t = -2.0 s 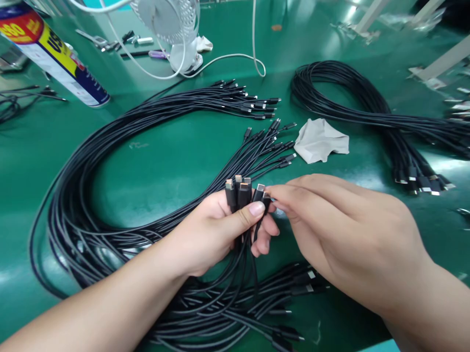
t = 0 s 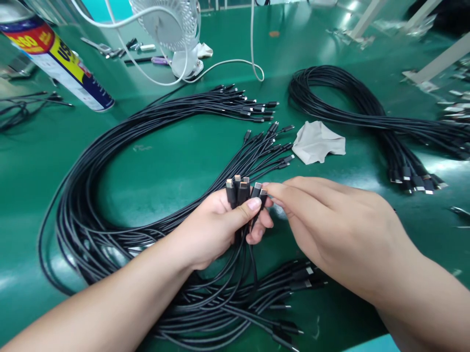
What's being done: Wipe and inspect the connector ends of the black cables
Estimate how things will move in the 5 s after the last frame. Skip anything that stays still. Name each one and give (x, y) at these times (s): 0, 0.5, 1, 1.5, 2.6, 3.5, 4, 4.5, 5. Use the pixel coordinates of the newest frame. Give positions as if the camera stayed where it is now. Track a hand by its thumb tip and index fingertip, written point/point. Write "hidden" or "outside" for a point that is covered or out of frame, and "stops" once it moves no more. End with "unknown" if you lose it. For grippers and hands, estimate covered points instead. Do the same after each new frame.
thin black pen-like tool: hidden (300, 196) (310, 178) (270, 197) (324, 210) (325, 209) (293, 200) (310, 179) (299, 187)
left hand: (267, 199)/(268, 219) (273, 202)/(273, 228) (281, 204)/(274, 219) (282, 211)/(260, 204) (279, 215)/(251, 202) (272, 207)/(255, 203) (276, 214)/(260, 207) (283, 216)/(260, 208) (282, 210)/(263, 203)
right hand: (288, 198)/(269, 193) (273, 195)/(271, 205) (289, 177)/(283, 181) (283, 204)/(271, 211) (282, 203)/(264, 195) (284, 202)/(264, 194) (273, 198)/(259, 193) (286, 175)/(281, 182) (274, 184)/(288, 204)

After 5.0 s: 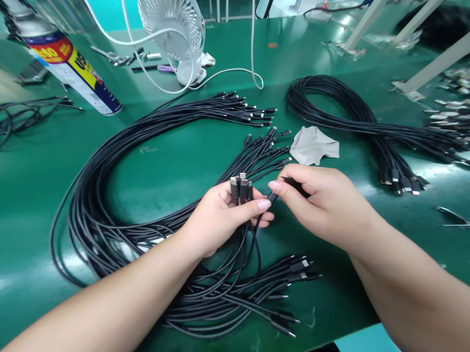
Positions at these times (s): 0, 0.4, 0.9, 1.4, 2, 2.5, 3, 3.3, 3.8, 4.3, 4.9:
thin black pen-like tool: (295, 186) (302, 180) (297, 189) (291, 186) hidden hidden (333, 202) (331, 202) (299, 198) (299, 179) (315, 206)
left hand: (279, 205)/(263, 200) (282, 205)/(277, 213) (285, 211)/(278, 211) (277, 201)/(281, 204) (279, 205)/(269, 216) (277, 205)/(265, 216) (274, 202)/(267, 214) (275, 204)/(267, 214) (279, 207)/(271, 215) (284, 210)/(262, 210) (278, 211)/(254, 207)
right hand: (272, 183)/(285, 201) (280, 179)/(291, 195) (268, 188)/(267, 200) (295, 188)/(282, 191) (287, 200)/(272, 201) (286, 201)/(272, 195) (287, 199)/(273, 197) (286, 199)/(271, 197) (275, 197)/(265, 195) (283, 176)/(278, 182) (279, 200)/(267, 200)

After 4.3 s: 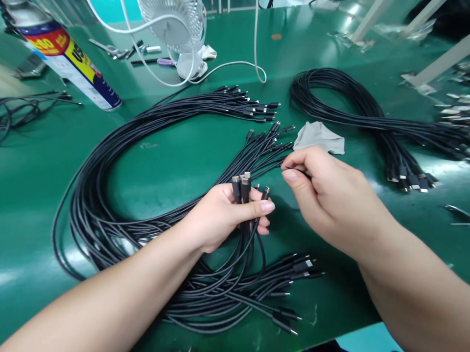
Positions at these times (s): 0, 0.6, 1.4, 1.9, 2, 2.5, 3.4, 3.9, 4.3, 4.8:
thin black pen-like tool: (304, 175) (320, 203) (324, 204) (330, 202) (329, 202) (294, 190) (295, 191) (299, 191) (300, 190) (291, 190)
left hand: (288, 207)/(265, 207) (281, 208)/(257, 204) (281, 212)/(252, 203) (280, 211)/(253, 203) (280, 210)/(253, 203) (284, 212)/(255, 204) (284, 214)/(256, 206) stops
right hand: (287, 172)/(282, 179) (282, 196)/(270, 196) (285, 196)/(269, 197) (286, 197)/(267, 190) (286, 196)/(268, 191) (272, 188)/(267, 198) (276, 189)/(265, 197) (274, 190)/(266, 202) (280, 191)/(270, 199) (268, 187)/(272, 203)

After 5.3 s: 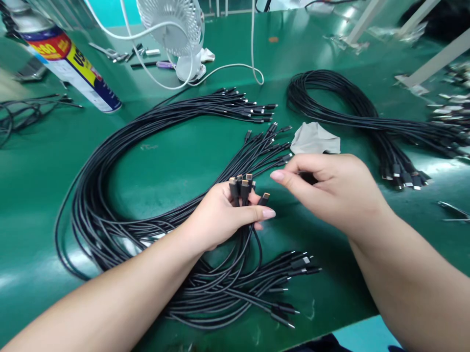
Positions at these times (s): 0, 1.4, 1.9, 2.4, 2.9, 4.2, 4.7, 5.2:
thin black pen-like tool: (307, 178) (290, 191) (291, 190) (285, 193) (283, 194) (293, 189) (299, 194) (305, 183)
left hand: (277, 214)/(255, 204) (285, 226)/(260, 205) (291, 230)/(257, 208) (289, 226)/(258, 209) (285, 222)/(253, 208) (286, 222)/(261, 207) (286, 229)/(259, 210) (280, 212)/(256, 206)
right hand: (276, 172)/(281, 184) (260, 201)/(273, 206) (261, 202)/(280, 211) (261, 201)/(280, 204) (259, 196)/(273, 201) (260, 200)/(272, 207) (264, 203)/(271, 216) (275, 191)/(283, 198)

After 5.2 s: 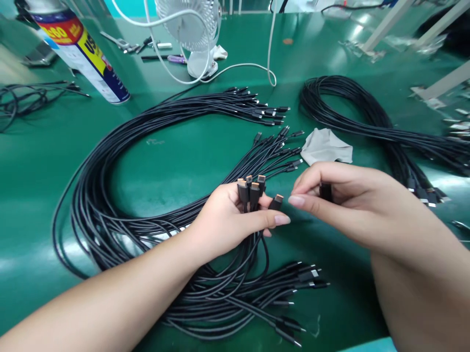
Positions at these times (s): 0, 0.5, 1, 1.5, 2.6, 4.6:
small bunch of black cables: (251, 211) (251, 206) (248, 202) (245, 200) (245, 192) (273, 190)
thin black pen-like tool: (325, 194) (330, 186) (337, 194) (344, 203) stops
single black cable: (276, 203) (275, 203) (280, 224) (279, 275) (253, 236) (23, 219)
left hand: (293, 221)/(267, 213) (303, 223)/(268, 207) (293, 206)/(274, 212) (286, 206)/(267, 204) (282, 205)/(279, 197) outside
right hand: (289, 198)/(296, 206) (304, 183)/(313, 187) (280, 225)/(280, 215) (293, 312)/(280, 286) (246, 275)/(235, 267) (263, 184)/(250, 187)

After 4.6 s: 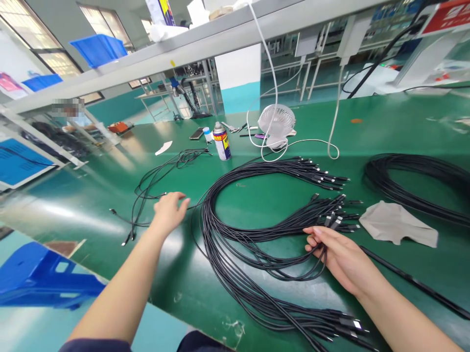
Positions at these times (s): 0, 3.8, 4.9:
small bunch of black cables: (326, 240) (305, 272) (305, 272)
single black cable: (189, 207) (157, 286) (171, 238)
left hand: (186, 200)/(185, 198) (130, 288)/(138, 306) (130, 239)/(135, 258)
right hand: (315, 228)/(305, 230) (180, 268)/(164, 252) (228, 238)/(227, 243)

